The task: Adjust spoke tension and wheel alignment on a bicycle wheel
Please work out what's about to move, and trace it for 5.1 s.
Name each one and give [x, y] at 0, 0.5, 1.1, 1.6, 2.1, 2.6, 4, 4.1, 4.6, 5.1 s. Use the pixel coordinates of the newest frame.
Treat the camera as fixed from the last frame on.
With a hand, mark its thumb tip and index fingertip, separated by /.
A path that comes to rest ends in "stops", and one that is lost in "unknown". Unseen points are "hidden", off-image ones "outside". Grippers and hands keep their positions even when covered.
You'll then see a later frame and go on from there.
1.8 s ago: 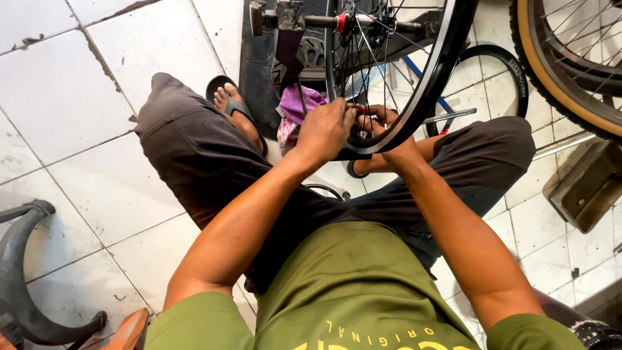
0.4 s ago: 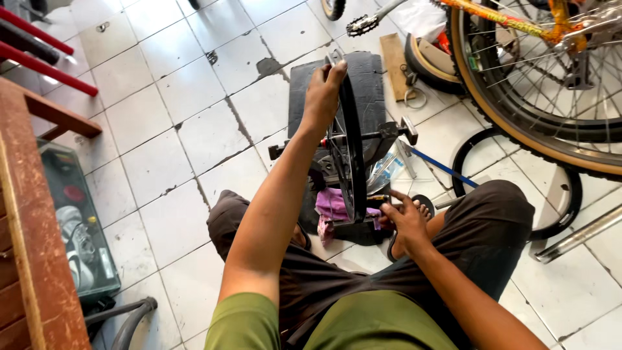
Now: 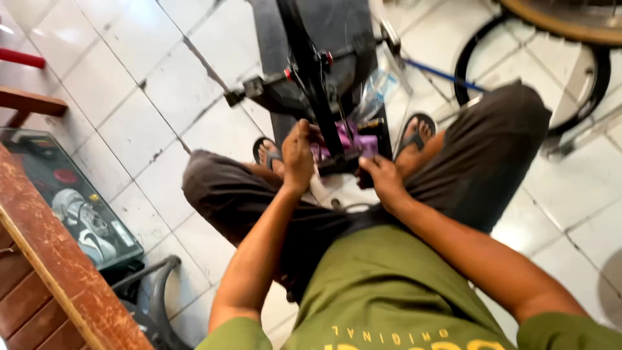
black spoked bicycle wheel: [309, 63] [309, 63] [310, 68] [312, 67] [309, 70] [311, 72] [305, 73] [305, 68] [291, 61] [285, 64]
left hand: [303, 129]/[322, 131] [321, 170]/[324, 171] [327, 160]/[316, 152] [326, 159]/[315, 152] [329, 159]/[316, 151] [332, 157]/[319, 148] [324, 122]/[316, 116] [329, 117]/[320, 115] [321, 139]/[324, 137] [317, 139]/[315, 137]
right hand: [362, 162]/[361, 169] [349, 174]/[350, 170] [351, 168]/[346, 156] [351, 166]/[346, 155] [351, 170]/[346, 157] [350, 168]/[345, 155] [385, 135]/[379, 126] [434, 111]/[427, 98] [464, 144]/[464, 147] [483, 151]/[499, 151]

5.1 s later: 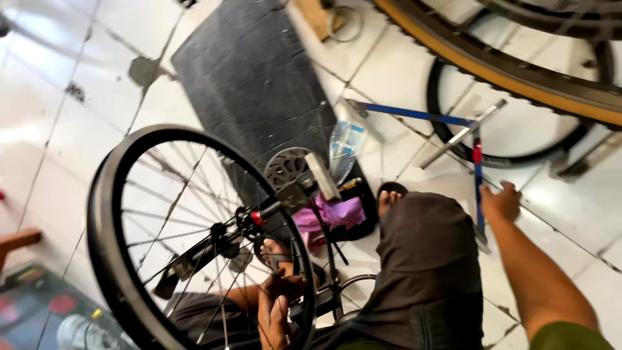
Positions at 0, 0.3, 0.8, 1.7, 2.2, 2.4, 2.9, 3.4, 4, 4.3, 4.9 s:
black spoked bicycle wheel: [209, 238] [203, 247] [227, 226] [232, 238] [219, 248] [225, 296] [225, 296] [225, 296] [225, 296] [225, 296] [226, 243]
blue and red wheel dishing gauge: [473, 125] [472, 127] [493, 179] [467, 278] [351, 200] [383, 209] [461, 293] hidden outside [437, 269] [356, 185]
left hand: [277, 299]/[279, 273] [278, 295]/[280, 271] [285, 272]/[279, 257] [284, 290]/[284, 274] [283, 299]/[289, 288] outside/[243, 334] [243, 310]/[158, 333] unknown
right hand: [480, 181]/[498, 177] [466, 191]/[476, 198] [477, 226]/[473, 240] [447, 323]/[430, 329] [354, 260]/[347, 273] [370, 278]/[360, 290] outside outside outside [412, 324]/[385, 328] [355, 249]/[344, 268]

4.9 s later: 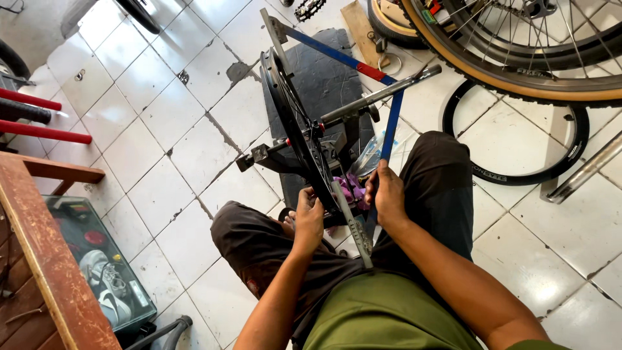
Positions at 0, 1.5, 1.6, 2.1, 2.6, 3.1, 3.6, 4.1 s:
blue and red wheel dishing gauge: [398, 87] [400, 89] [401, 89] [400, 88] [399, 88] [423, 61] outside [95, 125]
left hand: [323, 193]/[320, 186] [335, 184]/[341, 188] [335, 184]/[341, 189] [332, 181]/[340, 187] [334, 182]/[340, 186] [304, 184]/[303, 172] unknown
right hand: [383, 160]/[371, 178] [388, 165]/[377, 182] [389, 165]/[378, 182] [387, 165]/[375, 182] [386, 164]/[376, 182] [405, 154]/[387, 175] [539, 50]/[559, 19] unknown

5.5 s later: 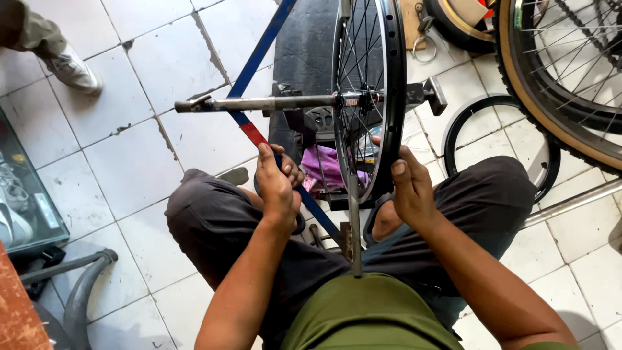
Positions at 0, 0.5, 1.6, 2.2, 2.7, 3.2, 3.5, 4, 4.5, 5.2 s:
blue and red wheel dishing gauge: [231, 104] [231, 100] [232, 102] [233, 104] [232, 106] [234, 104] [235, 111] [235, 120] stops
left hand: [262, 147]/[281, 147] [260, 142]/[279, 144] [260, 143]/[280, 144] [261, 142]/[283, 146] [260, 145]/[283, 151] [263, 149]/[282, 149] [268, 167]/[286, 157] [260, 157]/[283, 165] stops
right hand: [403, 160]/[378, 140] [397, 168]/[374, 145] [394, 177]/[375, 149] [385, 190]/[372, 160] [380, 193]/[369, 162] [380, 195]/[372, 164] [376, 200]/[371, 166] [362, 207]/[358, 185] [374, 214]/[366, 180] [374, 213]/[365, 180]

